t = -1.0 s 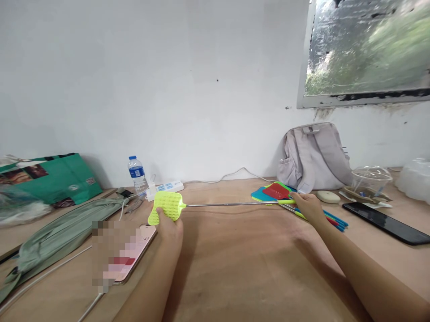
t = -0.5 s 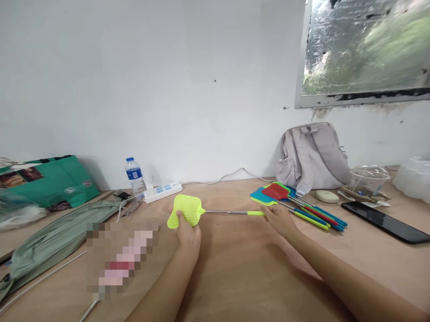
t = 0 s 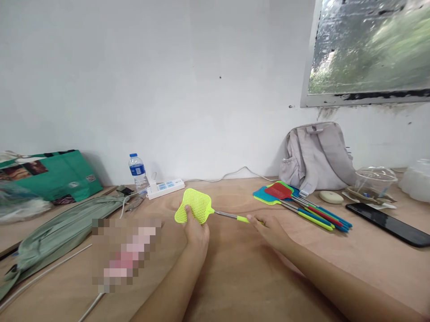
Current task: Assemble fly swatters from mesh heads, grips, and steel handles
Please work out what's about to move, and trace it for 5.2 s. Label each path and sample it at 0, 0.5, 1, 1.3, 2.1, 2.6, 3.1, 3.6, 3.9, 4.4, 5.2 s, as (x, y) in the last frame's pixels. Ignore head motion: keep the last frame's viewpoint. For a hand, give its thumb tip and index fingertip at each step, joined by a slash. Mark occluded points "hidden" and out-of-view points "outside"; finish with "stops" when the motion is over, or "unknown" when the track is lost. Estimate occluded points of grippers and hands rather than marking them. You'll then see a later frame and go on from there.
neon yellow-green telescopic fly swatter: (216, 212) (219, 211) (241, 210) (267, 187) (292, 192) (288, 194) stops
left hand: (188, 206)/(185, 201) (197, 204)/(193, 195) (211, 207)/(213, 197) (208, 208)/(207, 202) (201, 210)/(202, 208) (205, 213)/(206, 211) (233, 236)/(232, 237) (228, 236)/(226, 238) stops
right hand: (250, 217)/(260, 230) (252, 231)/(247, 227) (271, 225)/(265, 222) (293, 204)/(290, 201) (308, 206)/(309, 202) (295, 206)/(293, 201) (241, 227)/(245, 232) (244, 229)/(249, 235) (244, 229)/(250, 235) (246, 230)/(251, 234) (301, 205)/(302, 206)

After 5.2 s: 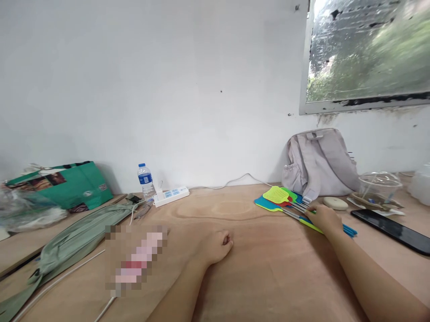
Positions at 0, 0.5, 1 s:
neon yellow-green telescopic fly swatter: (290, 200) (272, 190) (243, 227)
left hand: (230, 244)/(229, 246) (227, 236)/(226, 227) (229, 225)/(226, 225)
right hand: (305, 212)/(307, 212) (292, 203)/(290, 203) unknown

